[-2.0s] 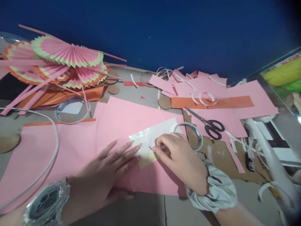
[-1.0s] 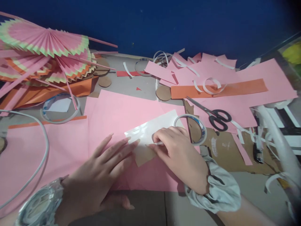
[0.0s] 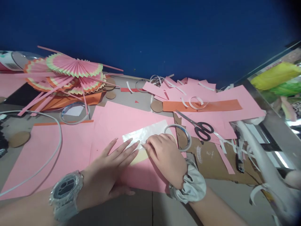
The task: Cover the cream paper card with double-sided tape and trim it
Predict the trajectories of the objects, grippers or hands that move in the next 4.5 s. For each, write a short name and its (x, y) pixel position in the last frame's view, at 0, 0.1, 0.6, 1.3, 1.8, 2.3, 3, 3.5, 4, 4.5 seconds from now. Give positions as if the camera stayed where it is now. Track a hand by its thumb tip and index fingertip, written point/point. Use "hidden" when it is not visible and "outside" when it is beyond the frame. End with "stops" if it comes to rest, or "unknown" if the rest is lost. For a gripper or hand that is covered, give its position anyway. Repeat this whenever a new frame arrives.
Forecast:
cream paper card: (145, 141) (145, 141) (145, 142) (137, 145) (140, 144) (139, 144) stops
double-sided tape roll: (177, 138) (177, 138) (177, 137) (168, 140) (176, 135) (183, 134) (181, 134) stops
left hand: (134, 188)/(139, 151) (133, 188)/(139, 153) (130, 181)/(138, 153) (129, 178)/(135, 147) (132, 183)/(134, 147) (131, 179)/(134, 145) (129, 201)/(139, 153) (129, 200)/(139, 155) (130, 200)/(134, 148) (130, 195)/(137, 152)
right hand: (145, 143)/(149, 148) (150, 139)/(151, 146) (163, 132)/(160, 135) (166, 150)/(166, 153) (179, 146)/(180, 148) (183, 147)/(188, 148) (159, 146)/(163, 150) (154, 146)/(163, 151) stops

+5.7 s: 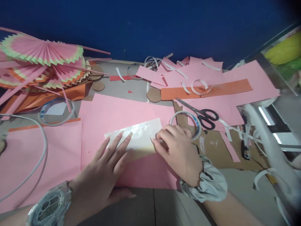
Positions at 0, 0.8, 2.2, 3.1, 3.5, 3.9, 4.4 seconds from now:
cream paper card: (135, 141) (130, 145) (127, 146) stops
double-sided tape roll: (185, 126) (187, 128) (186, 128) (180, 128) stops
left hand: (135, 190)/(132, 150) (120, 186)/(130, 153) (150, 179)/(151, 143) (151, 184)/(157, 148) (152, 186)/(157, 148) unknown
right hand: (155, 138)/(158, 142) (153, 141)/(158, 142) (161, 140)/(168, 144) (161, 141)/(171, 148) (161, 142)/(170, 150) (161, 143)/(169, 150) (161, 144)/(170, 153)

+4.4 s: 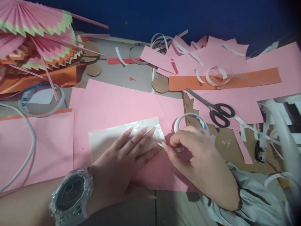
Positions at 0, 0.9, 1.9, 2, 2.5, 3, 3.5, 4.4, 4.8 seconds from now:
left hand: (156, 193)/(160, 146) (155, 192)/(159, 147) (155, 190)/(160, 147) (154, 191)/(160, 147) (155, 189)/(160, 148) (153, 191)/(154, 140) (152, 189)/(154, 142) (156, 203)/(153, 142) (155, 184)/(159, 143)
right hand: (167, 144)/(179, 155) (165, 147)/(179, 160) (168, 145)/(180, 157) (168, 147)/(181, 158) (168, 146)/(180, 156) (166, 137)/(173, 143) (167, 136)/(173, 143) (168, 137)/(172, 142) (167, 135)/(171, 140)

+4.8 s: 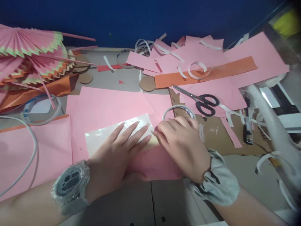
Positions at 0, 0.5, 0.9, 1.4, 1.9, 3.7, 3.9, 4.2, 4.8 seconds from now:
cream paper card: (121, 139) (125, 142) (136, 140) (133, 139) (127, 167) (118, 157) stops
double-sided tape roll: (179, 119) (178, 119) (177, 121) (173, 120) stops
black scissors: (198, 99) (198, 99) (198, 99) (198, 99) (198, 99) (203, 168) (192, 177) (171, 159) (167, 155)
left hand: (148, 175)/(150, 137) (119, 177)/(127, 143) (159, 152)/(153, 110) (154, 145)/(151, 112) (152, 151)/(145, 148) (146, 140)/(145, 113) (145, 140)/(144, 110) (146, 142)/(145, 109) (147, 139)/(146, 108)
right hand: (156, 129)/(161, 133) (155, 130)/(160, 135) (163, 130)/(163, 140) (167, 131)/(165, 141) (167, 121)/(164, 135) (206, 185)/(195, 181) (202, 200)/(188, 191) (186, 179)/(167, 174) (178, 169)/(162, 170)

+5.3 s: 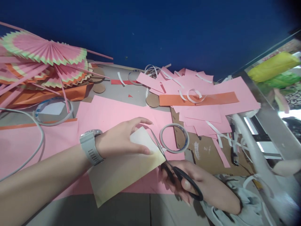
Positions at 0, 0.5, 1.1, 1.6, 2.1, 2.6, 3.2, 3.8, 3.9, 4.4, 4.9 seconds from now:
cream paper card: (125, 164) (122, 169) (122, 170) (122, 168) stops
right hand: (179, 182)/(166, 183) (180, 180)/(165, 183) (175, 179)/(167, 182) (173, 176)/(168, 182) (173, 175)/(170, 182) (173, 180)/(173, 185) (172, 183)/(177, 185) (172, 179)/(173, 186) (172, 179)/(173, 186) (174, 179)/(168, 183) (173, 179)/(167, 182)

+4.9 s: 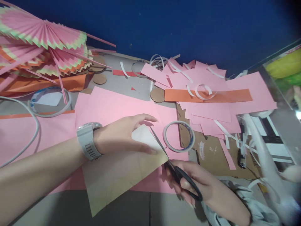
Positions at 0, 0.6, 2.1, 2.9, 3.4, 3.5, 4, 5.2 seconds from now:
cream paper card: (124, 166) (124, 167) (127, 166) (123, 171) (122, 171) stops
left hand: (158, 153)/(159, 123) (156, 153)/(158, 122) (157, 142)/(148, 141) (156, 143)/(146, 143) (156, 140)/(145, 143) stops
right hand: (177, 181)/(169, 182) (176, 177)/(167, 181) (173, 172)/(169, 180) (170, 172)/(171, 184) (170, 172)/(171, 184) (170, 172)/(172, 184) (174, 180)/(168, 183) (171, 177)/(177, 186)

